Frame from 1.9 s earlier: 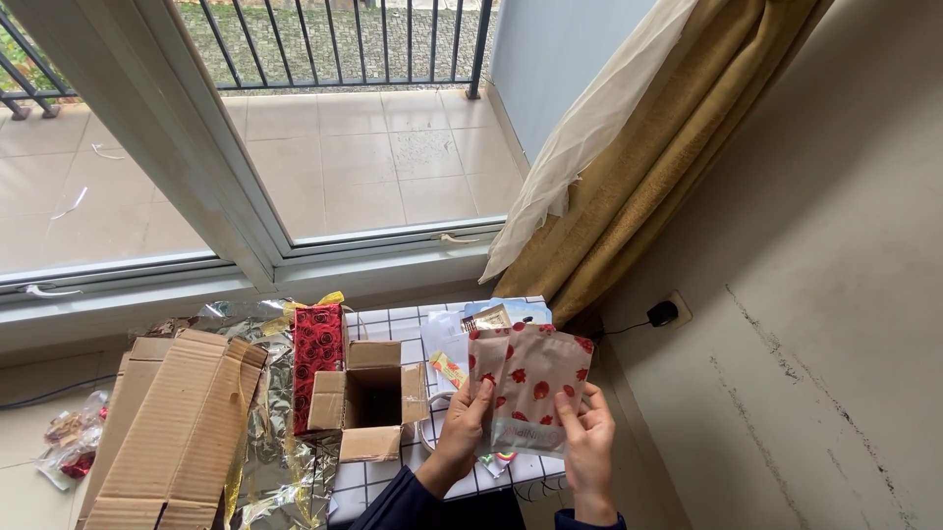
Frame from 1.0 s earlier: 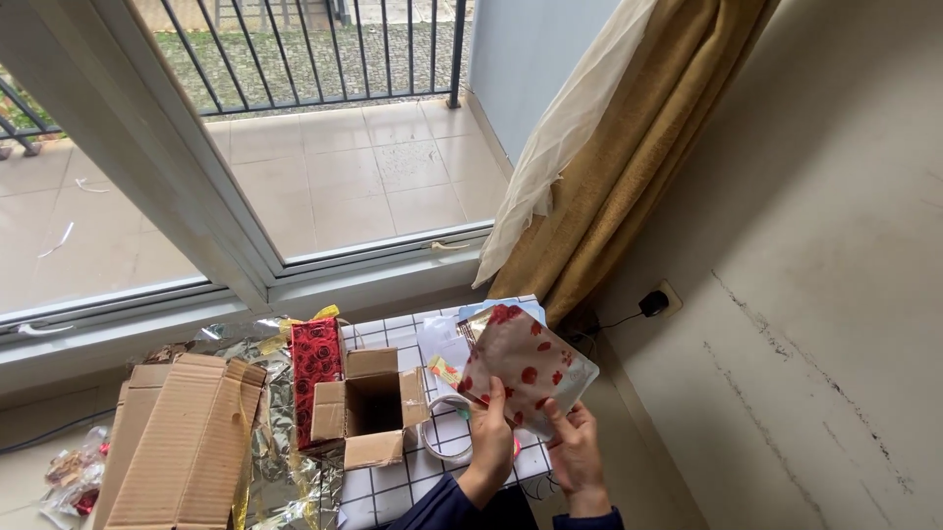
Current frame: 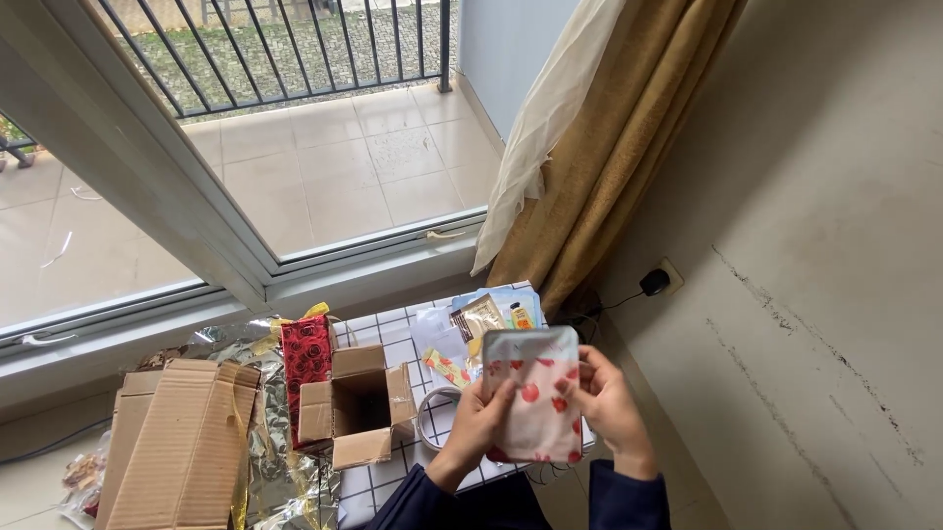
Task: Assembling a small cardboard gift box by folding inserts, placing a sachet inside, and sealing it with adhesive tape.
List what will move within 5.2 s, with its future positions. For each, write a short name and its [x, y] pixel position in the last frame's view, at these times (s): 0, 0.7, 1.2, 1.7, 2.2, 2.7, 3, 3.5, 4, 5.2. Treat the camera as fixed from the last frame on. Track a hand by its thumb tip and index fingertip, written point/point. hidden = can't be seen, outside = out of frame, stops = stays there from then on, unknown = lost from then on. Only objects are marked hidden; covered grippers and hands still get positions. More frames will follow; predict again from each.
pink fruit-print sachets: [532, 395] [532, 381] [551, 373] [548, 373] [553, 374] [552, 376] [544, 375] [384, 339] [324, 329] [344, 359]
left hand: [516, 383]/[522, 386] [487, 362]/[509, 379] [477, 355]/[495, 368] [526, 374]/[527, 368] [536, 382]/[538, 381] [534, 383]/[540, 386] [523, 391]/[533, 379] [345, 377]/[341, 386] [299, 354]/[297, 359] [337, 391]/[316, 394]
right hand: [556, 381]/[557, 363] [557, 389]/[547, 381] [618, 382]/[609, 380] [579, 377]/[575, 364] [565, 380]/[561, 376] [557, 385]/[555, 375] [547, 394]/[554, 369] [423, 342]/[420, 325] [344, 353]/[367, 339] [371, 384]/[376, 372]

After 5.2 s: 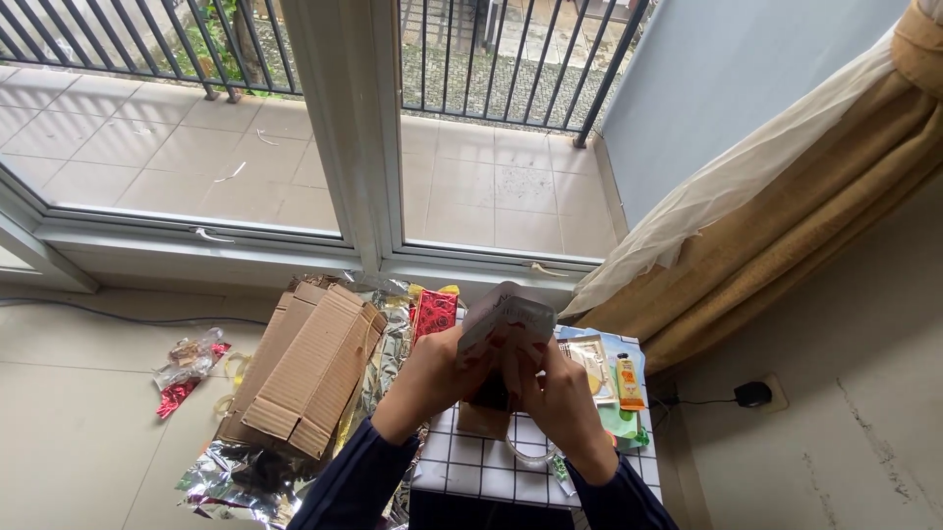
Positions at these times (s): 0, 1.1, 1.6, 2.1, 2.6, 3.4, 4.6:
pink fruit-print sachets: [505, 331] [501, 344] [512, 349] [508, 356] [509, 360] [510, 367] [507, 370]
left hand: [490, 355]/[473, 350] [494, 361]/[481, 343] [494, 359]/[482, 356] [497, 371]/[495, 356] [491, 368]/[485, 360] [492, 377]/[482, 375] [498, 374]/[485, 380]
right hand: [520, 360]/[526, 353] [523, 365]/[542, 378] [539, 359]/[537, 344] [528, 370]/[526, 362] [535, 366]/[530, 363] [522, 372]/[517, 359] [516, 375]/[518, 380]

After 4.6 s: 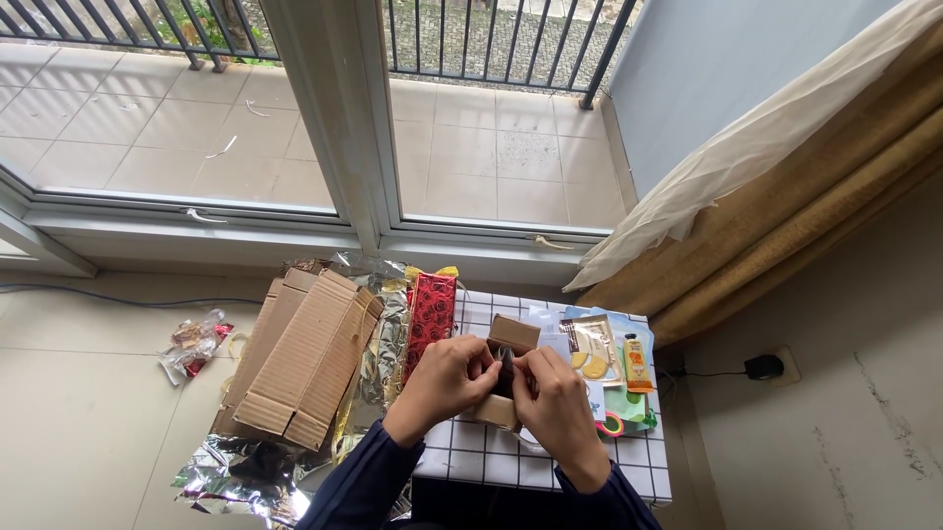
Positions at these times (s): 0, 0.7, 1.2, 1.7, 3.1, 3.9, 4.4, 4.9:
small cardboard box: [502, 383] [502, 383] [506, 373] [501, 398] [495, 403] [492, 400] stops
left hand: [497, 367]/[484, 374] [432, 374]/[450, 342] [492, 401]/[480, 359] [483, 423]/[463, 375] [484, 442]/[484, 392] [478, 414]/[483, 398] [476, 413]/[482, 374] [467, 387]/[487, 374]
right hand: [516, 368]/[518, 373] [584, 383]/[579, 370] unknown

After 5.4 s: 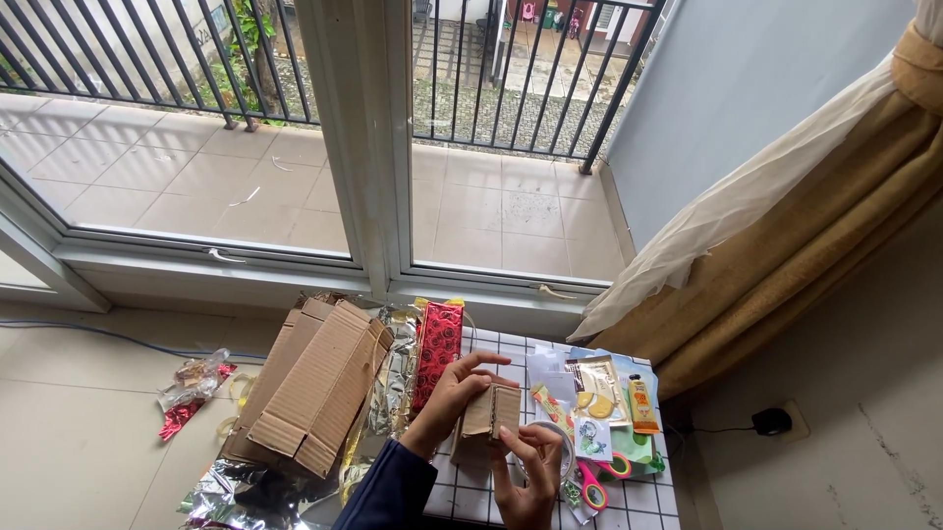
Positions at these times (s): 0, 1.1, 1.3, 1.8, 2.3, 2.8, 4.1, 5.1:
roll of white adhesive tape: [548, 446] [548, 446] [548, 446] [548, 446] [548, 446] [548, 446] [575, 455] [547, 515]
left hand: [490, 381]/[507, 365] [495, 418]/[497, 394] [490, 402]/[493, 381] [476, 388]/[482, 357] [461, 441]/[458, 395] [487, 497]/[455, 445] [571, 492]/[550, 425] outside/[494, 449]
right hand: [495, 447]/[501, 432] [502, 452]/[514, 439] [496, 437]/[508, 424] [495, 442]/[511, 406] [509, 466]/[533, 414] [518, 494]/[543, 447] [584, 507]/[617, 461] outside/[574, 441]

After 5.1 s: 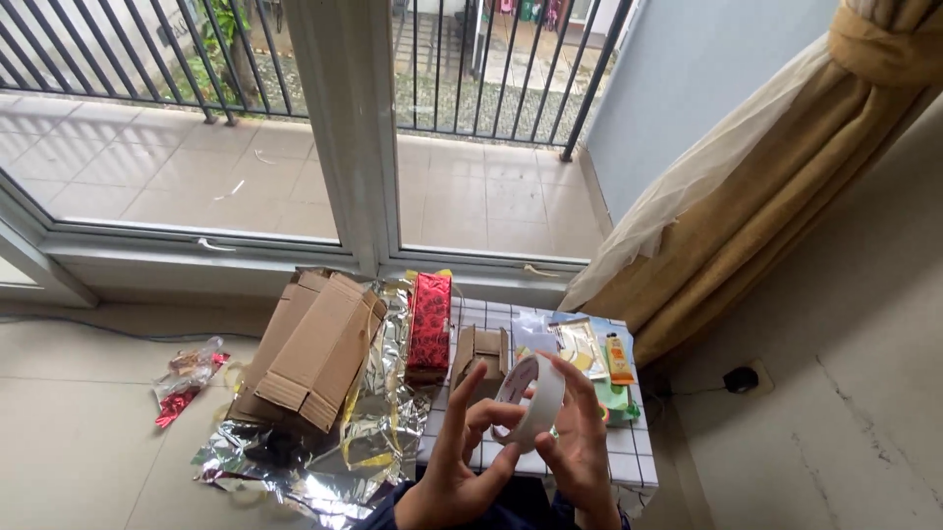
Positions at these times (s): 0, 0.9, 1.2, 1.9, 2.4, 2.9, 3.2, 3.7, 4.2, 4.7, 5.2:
roll of white adhesive tape: [528, 400] [479, 319] [485, 330] [490, 337] [494, 331] [499, 327] [497, 329] [500, 336] [496, 336] [500, 326] [490, 322]
left hand: [519, 446]/[483, 364] [467, 322]/[460, 293] [471, 329]/[473, 298] [502, 378]/[485, 290] [509, 383]/[481, 289] [513, 384]/[484, 292] [504, 380]/[484, 298] [501, 390]/[496, 315] [506, 390]/[485, 302] [504, 389]/[472, 286] [505, 378]/[479, 290]
right hand: [541, 434]/[552, 359] [491, 365]/[487, 352] [503, 369]/[492, 365] [513, 372]/[485, 355] [511, 370]/[488, 352] [515, 369]/[492, 375] [515, 370]/[494, 372] [523, 370]/[497, 361] [518, 374]/[496, 353] [511, 390]/[497, 350] [506, 367]/[482, 367]

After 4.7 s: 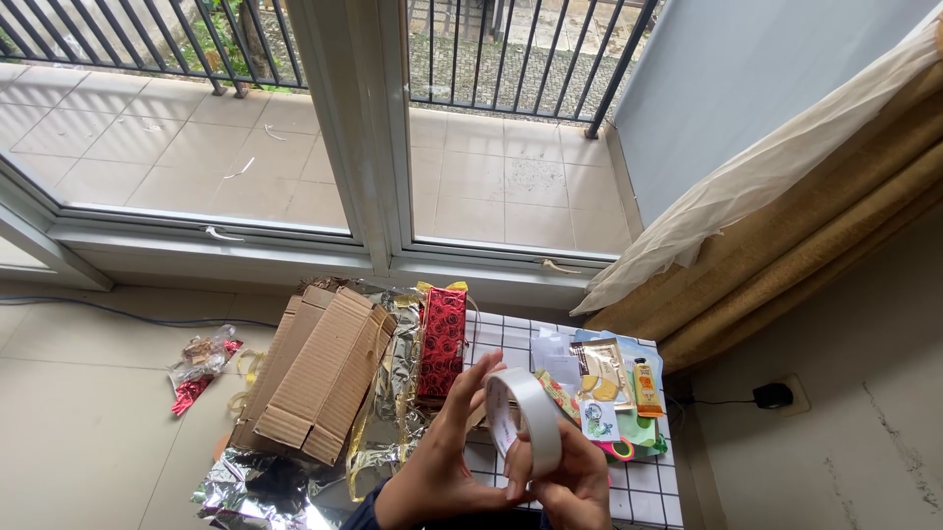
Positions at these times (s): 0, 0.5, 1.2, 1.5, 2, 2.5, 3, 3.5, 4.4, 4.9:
left hand: [526, 493]/[491, 359] [527, 479]/[498, 370] [523, 487]/[516, 394] [522, 475]/[499, 364] [520, 456]/[507, 385] [527, 467]/[506, 386] [522, 445]/[503, 373] [519, 450]/[518, 408] [527, 462]/[524, 404] [514, 455]/[534, 417]
right hand: [533, 487]/[517, 434] [529, 471]/[500, 459] [535, 451]/[502, 427] [533, 464]/[510, 460] [521, 456]/[495, 456] [529, 453]/[503, 437] [536, 454]/[508, 461] [547, 436]/[522, 436] [539, 444]/[521, 465] [540, 441]/[527, 457]

